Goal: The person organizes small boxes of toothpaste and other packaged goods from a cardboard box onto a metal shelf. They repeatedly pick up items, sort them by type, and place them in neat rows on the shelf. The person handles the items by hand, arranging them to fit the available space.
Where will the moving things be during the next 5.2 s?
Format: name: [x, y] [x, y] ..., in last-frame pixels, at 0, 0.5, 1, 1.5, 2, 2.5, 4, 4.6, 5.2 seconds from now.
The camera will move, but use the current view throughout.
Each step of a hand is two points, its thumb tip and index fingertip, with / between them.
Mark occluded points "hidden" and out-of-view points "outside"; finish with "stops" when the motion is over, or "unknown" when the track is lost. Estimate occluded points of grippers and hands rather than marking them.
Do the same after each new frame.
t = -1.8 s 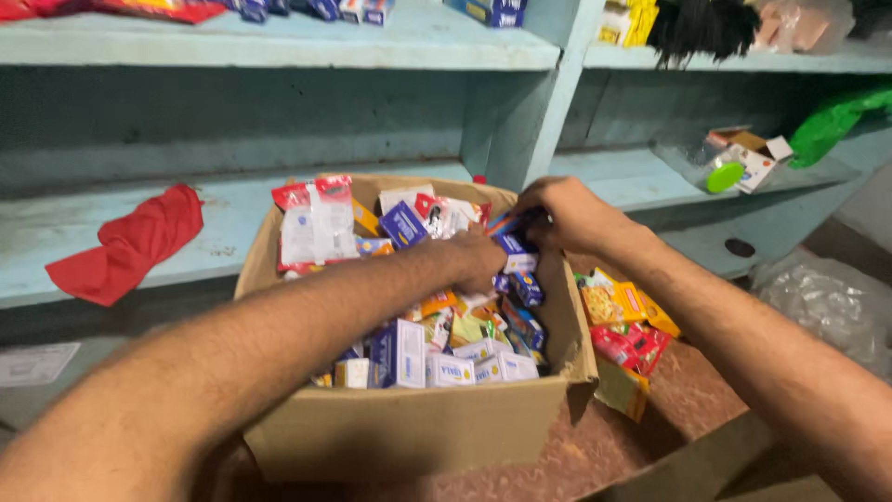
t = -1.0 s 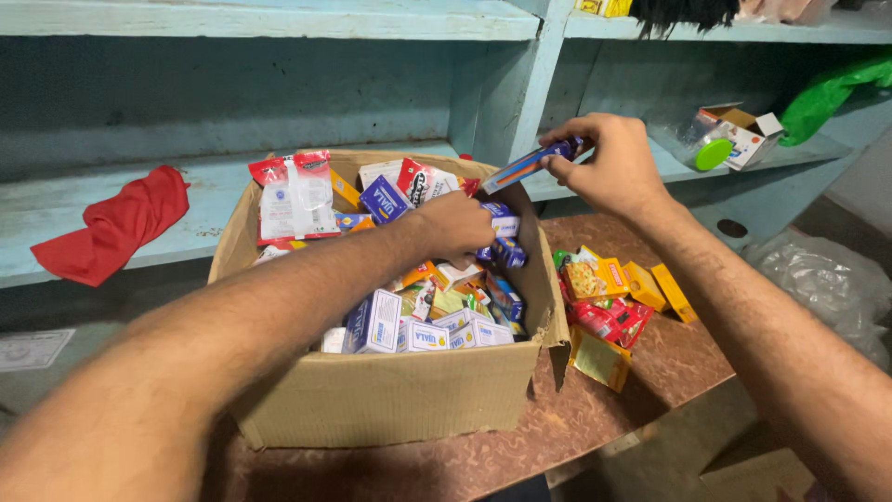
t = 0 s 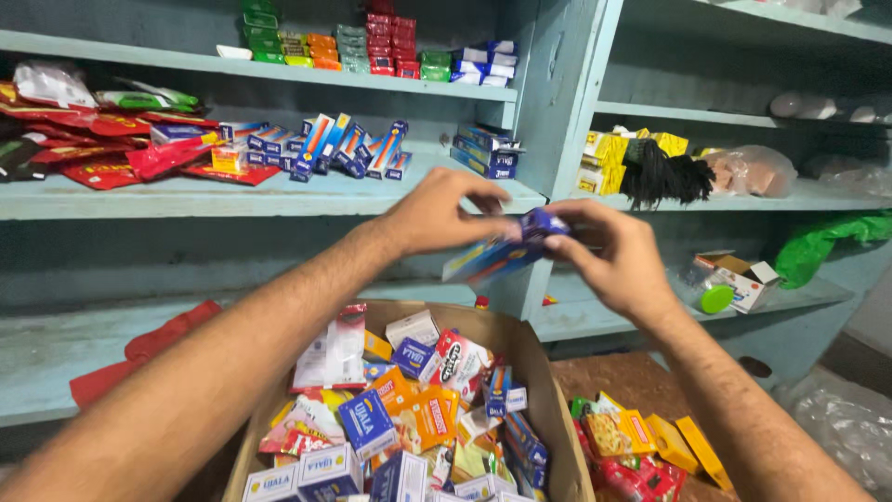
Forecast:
wide blue Ujala candle box: [505, 248] [579, 172] [563, 136] [528, 136] [494, 133] [505, 142] stops
blue and white flat packet: [493, 138] [493, 138] [499, 131] [458, 120] [438, 115] [458, 129] [494, 106] stops
left hand: [498, 228]/[498, 208] [500, 157]/[502, 125] [497, 168]/[504, 138] [442, 126]/[441, 116] [430, 129]/[429, 119] [453, 136]/[449, 122] [497, 119]/[482, 124] [502, 122]/[480, 118] [497, 113]/[477, 111]
right hand: [550, 242]/[549, 212] [619, 198]/[633, 170] [584, 156]/[600, 130] [544, 147]/[554, 126] [516, 152]/[509, 137] [514, 168]/[516, 138] [501, 181]/[513, 181] stops

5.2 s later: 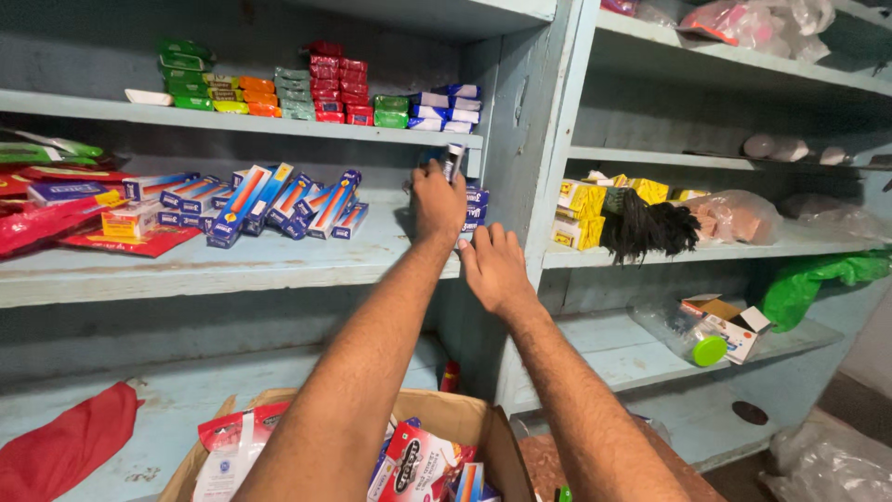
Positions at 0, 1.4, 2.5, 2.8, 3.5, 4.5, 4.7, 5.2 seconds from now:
blue and white flat packet: [452, 162] [450, 161] [460, 173] [470, 182] [462, 183] hidden hidden hidden
bunch of slim blue candle boxes: [470, 488] [470, 488] [470, 488] [470, 488] [470, 488] [470, 488] [459, 478] [432, 453]
left hand: [458, 170]/[436, 167] [484, 177]/[416, 147] [444, 187]/[447, 170] [458, 190]/[452, 143] [453, 225]/[416, 170] outside/[471, 501] outside/[468, 497] [420, 472]/[441, 445]
right hand: [463, 246]/[475, 244] [463, 244]/[475, 243] [463, 243]/[475, 240] [465, 244]/[478, 244] [466, 247]/[479, 243] [448, 303]/[473, 247] [444, 302]/[472, 246] [497, 499]/[471, 477]

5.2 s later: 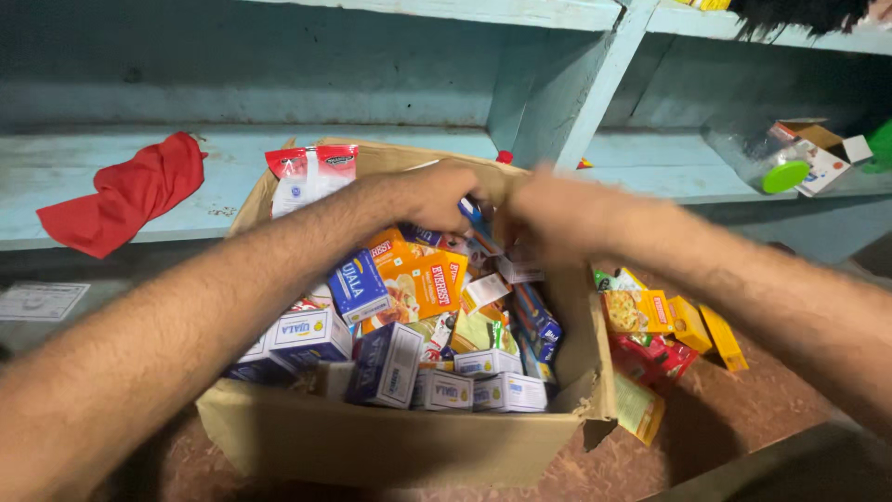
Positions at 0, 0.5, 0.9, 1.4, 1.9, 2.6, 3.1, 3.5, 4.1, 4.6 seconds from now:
bunch of slim blue candle boxes: [477, 223] [497, 243] [499, 245] [495, 241] [442, 172] [449, 158] [405, 169] [372, 135] [370, 140] [383, 141]
slim blue candle box: [537, 318] hidden hidden hidden [519, 151] [425, 138] [372, 152] [338, 121] [340, 121] [351, 123]
orange Everest spice box: [429, 284] [429, 284] [429, 284] [429, 284] [429, 284] [429, 284] [429, 284] [429, 284] [466, 253] [631, 277]
left hand: [465, 234]/[486, 215] [474, 248]/[498, 232] [472, 251]/[496, 237] [475, 240]/[498, 226] [434, 130]/[458, 152] [454, 116]/[478, 155] [417, 165]/[435, 155] [392, 136]/[385, 122] [387, 139]/[383, 117] [398, 145]/[395, 124]
right hand: [542, 255]/[518, 237] [571, 395]/[543, 349] [563, 361]/[540, 343] [563, 339]/[546, 326] [564, 210]/[544, 189] [446, 220]/[436, 174] [446, 203]/[460, 159] [423, 314]/[380, 238] [488, 268]/[476, 241] [630, 296]/[641, 263]

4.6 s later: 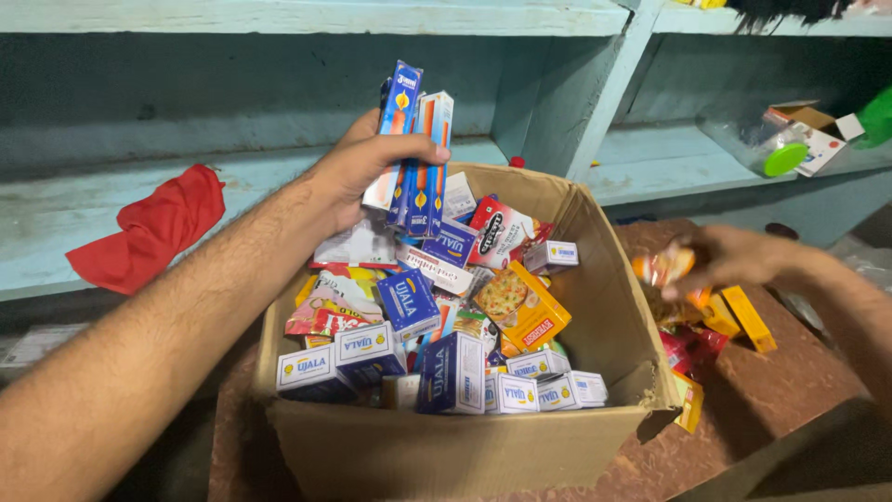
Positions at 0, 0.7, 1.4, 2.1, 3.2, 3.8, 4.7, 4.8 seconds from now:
bunch of slim blue candle boxes: [414, 151] [393, 138] [427, 154] [372, 116] [363, 124] [375, 129] [426, 159] [433, 153]
slim blue candle box: [393, 134] [373, 124] [409, 129] [342, 102] [334, 121] [347, 123] [403, 140] [409, 138]
orange Everest spice box: [669, 272] [672, 285] [677, 307] stops
white pouch with red edges: [357, 247] [357, 247] [357, 247] [357, 247] [481, 300] [512, 322] stops
slim blue candle box: hidden hidden [497, 183] [408, 86] [388, 84] [403, 90] [469, 138] hidden
pair of slim blue candle boxes: hidden hidden hidden hidden [424, 235] [428, 226] [528, 146] [507, 157]
left hand: [440, 152]/[432, 132] [428, 132]/[416, 118] [453, 165]/[468, 142] [408, 124]/[402, 97] [394, 122]/[380, 102] [410, 128]/[394, 106] [451, 173]/[455, 149] [464, 180]/[464, 151]
right hand: [668, 291]/[674, 257] [422, 289]/[412, 266] [522, 134]/[531, 145] [411, 273]/[413, 203] [469, 235]/[480, 217] [444, 230]/[465, 218] [545, 145]/[541, 97] [518, 149]/[513, 111]

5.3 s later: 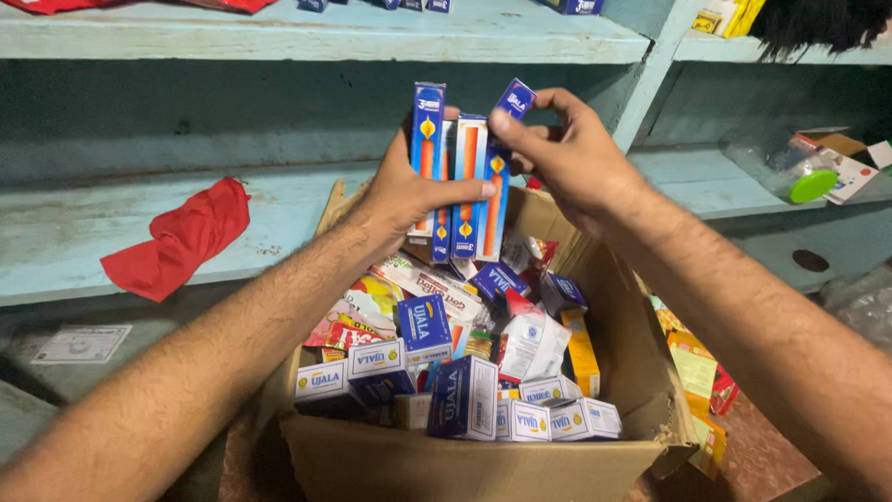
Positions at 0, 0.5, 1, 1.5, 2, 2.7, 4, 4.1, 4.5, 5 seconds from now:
bunch of slim blue candle boxes: [454, 174] [446, 164] [456, 159] [447, 157] [451, 169] [414, 153] [419, 165] [418, 169] [428, 180] [423, 182]
slim blue candle box: [425, 156] [409, 149] [418, 155] [407, 149] [422, 164] [381, 153] [392, 163] [395, 164] [405, 169] [400, 171]
small blue Ujala carton: [424, 326] [424, 326] [424, 326] [424, 326] [424, 326] [424, 326] [491, 308] [483, 316] hidden hidden
pair of slim blue candle boxes: [499, 170] [486, 159] [492, 138] [476, 141] [480, 150] [465, 152] [419, 95] [421, 99] [443, 107] [443, 114]
handful of blue and orange candle boxes: hidden hidden hidden hidden hidden hidden [441, 341] [441, 341] [446, 350] [515, 291]
left hand: [487, 191]/[461, 124] [470, 169]/[435, 107] [476, 153]/[488, 139] [476, 158]/[471, 131] [487, 164]/[475, 141] [449, 154]/[443, 133] [458, 165]/[442, 151] [457, 163]/[439, 149] [468, 182]/[449, 159] [462, 189]/[450, 174]
right hand: [503, 124]/[510, 110] [500, 145]/[495, 144] [512, 109]/[502, 109] [496, 157]/[487, 121] [474, 210]/[490, 133] [488, 240]/[489, 200] [542, 342]/[448, 295] [539, 346]/[435, 306] [461, 373]/[395, 330] [574, 300]/[507, 255]

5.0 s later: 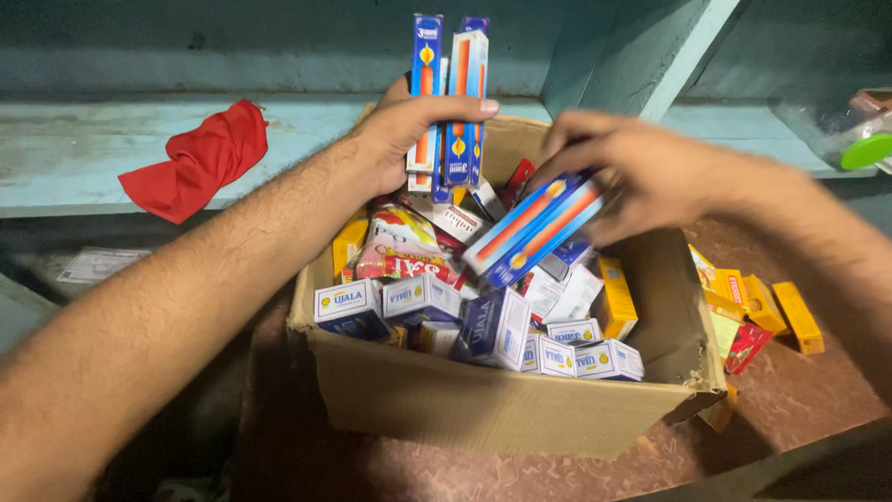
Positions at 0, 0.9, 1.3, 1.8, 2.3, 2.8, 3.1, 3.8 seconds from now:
bunch of slim blue candle boxes: [447, 106] [471, 106] [463, 128] [468, 178] [490, 189] [498, 57] [474, 43] [493, 207]
slim blue candle box: [424, 92] [438, 99] [442, 116] [457, 156] [481, 154] [490, 18] outside hidden
handful of blue and orange candle boxes: [535, 229] [509, 100] [520, 197] [507, 220] [515, 215] [523, 127] [518, 125] [506, 244]
left hand: [489, 114]/[476, 99] [499, 102]/[514, 93] [501, 130]/[498, 109] [499, 189]/[487, 141] [514, 208]/[493, 146] [522, 92]/outside [503, 83]/outside [506, 244]/[491, 146]
right hand: [596, 240]/[531, 189] [517, 103]/outside [545, 139]/[525, 127] [565, 218]/[521, 160] [534, 222]/[524, 178] [541, 80]/[541, 42] [550, 102]/[543, 71] [553, 243]/[539, 194]

